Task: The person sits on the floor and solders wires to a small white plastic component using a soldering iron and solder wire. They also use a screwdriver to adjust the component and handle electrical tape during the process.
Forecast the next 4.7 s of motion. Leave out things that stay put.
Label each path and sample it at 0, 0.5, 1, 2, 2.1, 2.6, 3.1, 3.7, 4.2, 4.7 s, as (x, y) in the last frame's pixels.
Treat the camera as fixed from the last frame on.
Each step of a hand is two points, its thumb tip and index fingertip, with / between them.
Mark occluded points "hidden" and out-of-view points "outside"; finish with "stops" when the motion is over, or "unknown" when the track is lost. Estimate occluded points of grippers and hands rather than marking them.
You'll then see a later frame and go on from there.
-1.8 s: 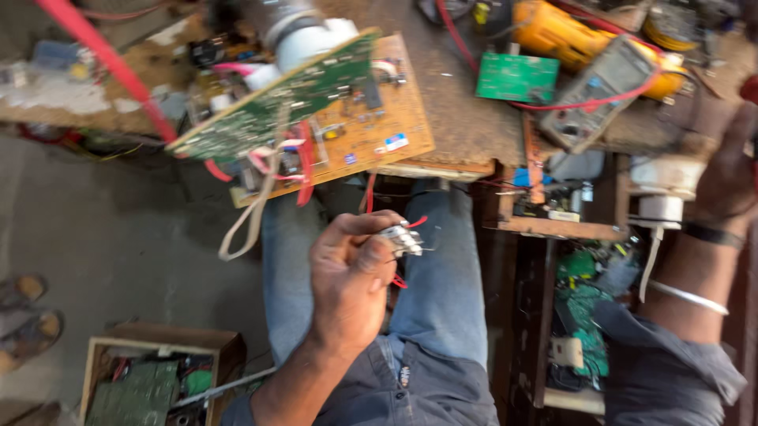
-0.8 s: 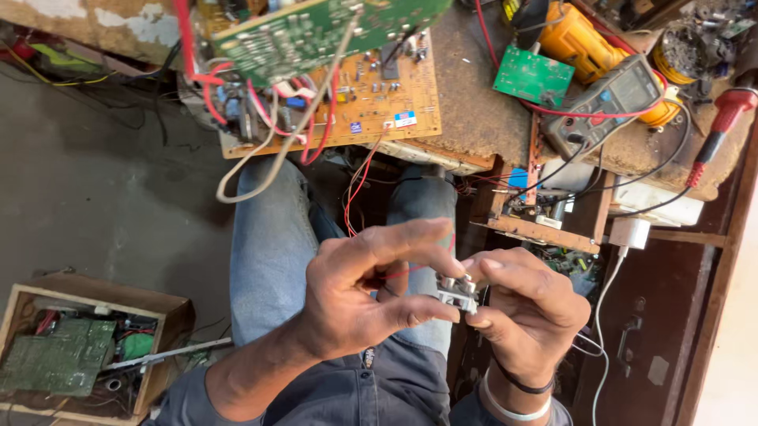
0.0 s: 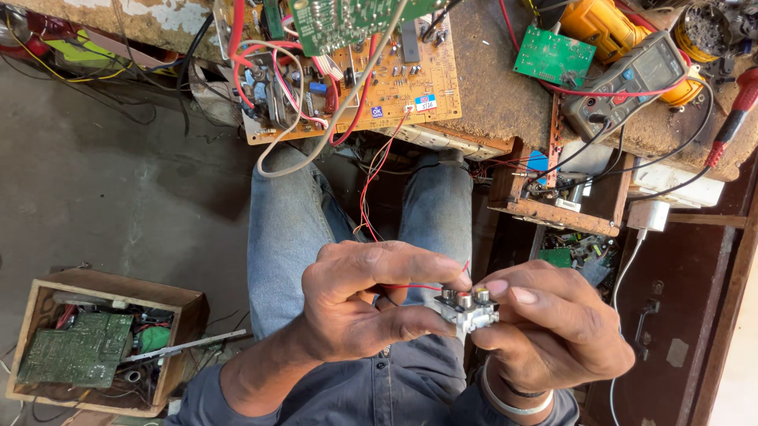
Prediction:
small white RCA socket block: (469, 310) (474, 304) (466, 295) (443, 245) (459, 256) (468, 268) (460, 262) (430, 261) (400, 257) (415, 278)
thin black wire: hidden hidden hidden (449, 313) (450, 312) (460, 299) (469, 284) (447, 256) (463, 249) (442, 268)
thin red wire: (364, 207) (359, 207) (359, 202) (387, 168) (392, 183) (370, 172) stops
left hand: (439, 331)/(440, 271) (446, 322)/(446, 288) (438, 316)/(438, 287) (436, 269)/(428, 221) (444, 279)/(445, 233) (448, 287)/(457, 247) (453, 289)/(456, 237) (412, 242)/(445, 247) (448, 259)/(447, 252) (460, 275)/(449, 260)
right hand: (482, 335)/(524, 282) (483, 323)/(515, 290) (474, 319)/(477, 272) (501, 309)/(510, 289) (495, 311)/(508, 288) (470, 282)/(485, 267) (500, 291)/(529, 276) (462, 245)/(479, 233) (465, 258)/(505, 225) (468, 277)/(538, 262)

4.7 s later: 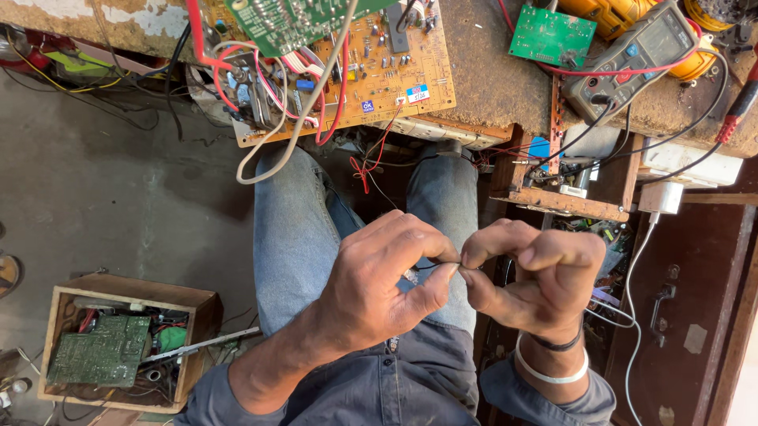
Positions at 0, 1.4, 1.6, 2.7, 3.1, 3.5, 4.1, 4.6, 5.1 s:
small white RCA socket block: (409, 276) hidden hidden (407, 265) hidden hidden hidden (405, 267) (394, 229)
thin black wire: (436, 264) (457, 253) (440, 256) (449, 260) (443, 263) (457, 254) (458, 256) (433, 251) (416, 288)
left hand: (454, 270)/(442, 256) (453, 254)/(438, 247) (455, 258)/(438, 247) (449, 268)/(438, 259) (450, 268)/(441, 258) (454, 256)/(446, 248) (456, 253)/(446, 246) (443, 249)/(437, 240) (397, 239)/(397, 185)
right hand: (464, 272)/(533, 254) (462, 257)/(489, 239) (458, 263)/(483, 230) (467, 269)/(525, 232) (457, 270)/(525, 249) (455, 256)/(506, 260) (457, 250)/(481, 272) (455, 272)/(494, 225) (443, 289)/(455, 275)

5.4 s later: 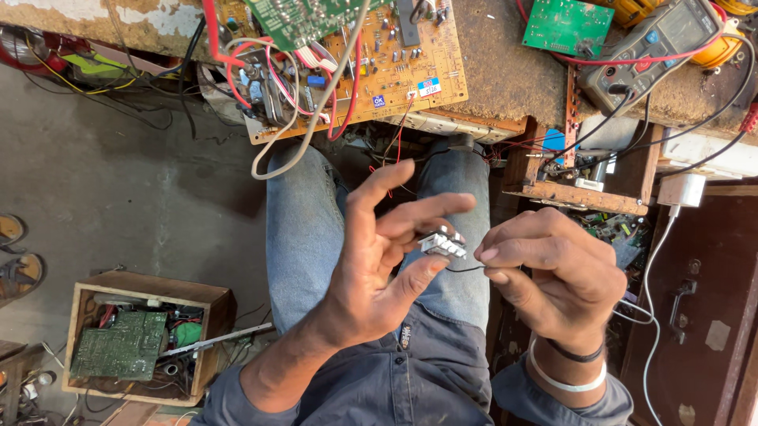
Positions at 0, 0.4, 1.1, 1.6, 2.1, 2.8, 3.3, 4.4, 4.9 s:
small white RCA socket block: (443, 245) (459, 253) (462, 254) (459, 260) (473, 273) (464, 262) (467, 261) (463, 269) (454, 254)
thin black wire: (462, 270) (411, 190) (424, 206) (432, 203) stops
left hand: (435, 260)/(412, 180) (449, 280)/(466, 225) (457, 273)/(471, 237) (465, 282)/(470, 236) (473, 294)/(477, 241) (472, 294)/(464, 219) (470, 287)/(470, 221) (467, 300)/(472, 228) (457, 280)/(444, 235)
right hand: (483, 266)/(494, 252) (477, 264)/(490, 247) (482, 267)/(495, 241) (482, 262)/(498, 239) (494, 270)/(509, 251) (474, 272)/(490, 255) (480, 284)/(496, 270) (472, 274)/(490, 265) (461, 275)/(481, 266)

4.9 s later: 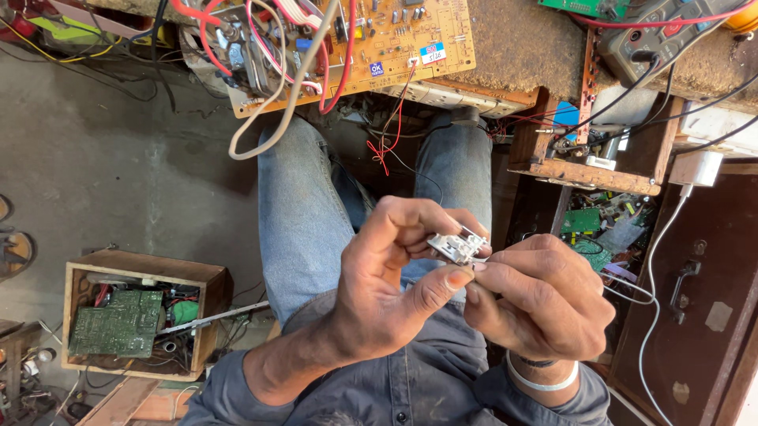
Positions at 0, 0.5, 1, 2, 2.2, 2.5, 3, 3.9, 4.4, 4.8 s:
small white RCA socket block: (457, 247) (465, 253) (462, 249) (467, 250) (469, 250) (470, 252) (476, 253) (483, 263) stops
left hand: (460, 278)/(447, 226) (456, 275)/(452, 244) (446, 261)/(451, 232) (463, 262)/(484, 211) (470, 262)/(487, 215) (475, 262)/(486, 229) (478, 260)/(490, 237) (485, 275)/(490, 222) (476, 289)/(488, 233) (483, 274)/(493, 229)
right hand: (465, 270)/(487, 260) (465, 268)/(484, 261) (467, 261)/(487, 256) (465, 274)/(541, 290) (464, 274)/(555, 295) (466, 283)/(569, 288) (481, 283)/(589, 289) (510, 279)/(622, 286) (509, 273)/(622, 283) (511, 275)/(628, 280)

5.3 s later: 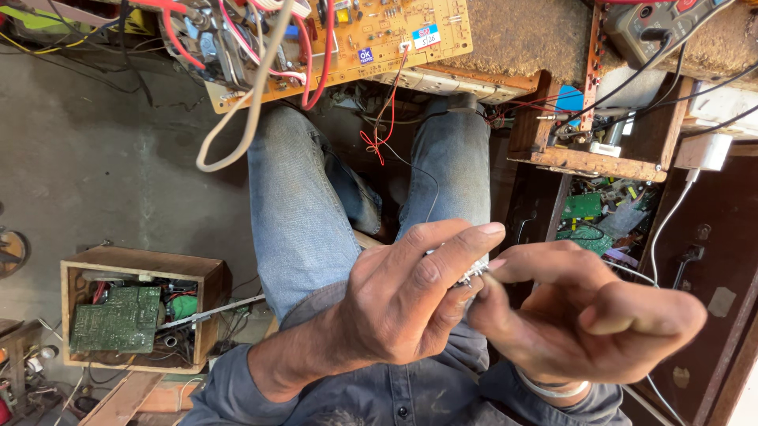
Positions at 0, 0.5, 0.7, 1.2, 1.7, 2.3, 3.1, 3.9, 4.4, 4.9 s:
small white RCA socket block: (471, 270) (476, 275) (476, 278) (466, 275) (467, 263) (477, 276) (467, 263) (457, 270) (456, 252) (472, 261)
thin black wire: (436, 183) (435, 185) (438, 186) (434, 189) (427, 187) (433, 187) (434, 188) (421, 186) stops
left hand: (477, 275)/(478, 225) (481, 284)/(479, 225) (479, 294)/(480, 229) (465, 286)/(472, 238) (474, 272)/(472, 219) (485, 276)/(484, 229) (471, 277)/(471, 241) (458, 287)/(464, 218) (460, 275)/(475, 205) (466, 269)/(487, 219)
right hand: (480, 285)/(605, 306) (466, 309)/(573, 342) (458, 303)/(579, 334) (478, 314)/(596, 316) (466, 294)/(587, 302) (468, 310)/(592, 313) (461, 298)/(574, 305) (472, 281)/(511, 257) (467, 280)/(495, 265) (490, 271)/(521, 252)

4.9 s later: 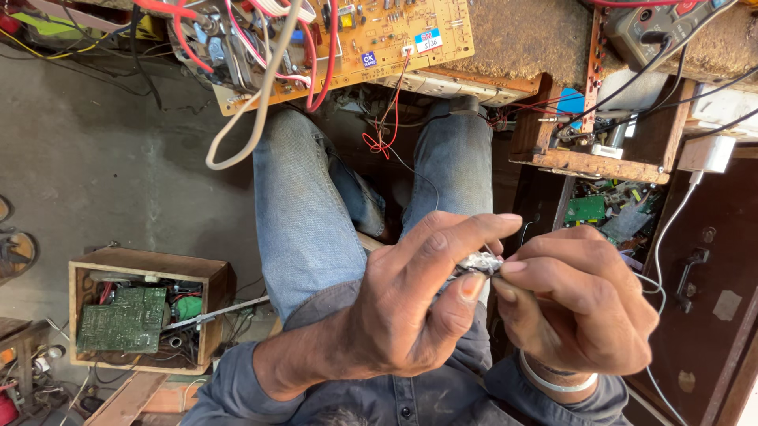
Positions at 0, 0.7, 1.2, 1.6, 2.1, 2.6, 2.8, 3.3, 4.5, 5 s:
small white RCA socket block: (480, 263) (479, 254) (482, 252) (479, 247) (476, 246) (483, 245) (485, 243) (473, 252) stops
left hand: (473, 270)/(495, 221) (483, 271)/(489, 206) (487, 267)/(490, 209) (483, 263)/(487, 199) (482, 255)/(479, 188) (481, 248)/(489, 188) (482, 250)/(485, 199) (478, 254)/(477, 236) (480, 251)/(478, 223) (488, 254)/(475, 221)
right hand: (497, 272)/(527, 254) (507, 269)/(532, 248) (499, 257)/(528, 241) (491, 256)/(519, 244) (485, 254)/(511, 244) (493, 246)/(517, 240) (500, 238)/(525, 233) (530, 254)/(538, 239) (488, 258)/(573, 266) (485, 267)/(563, 273)

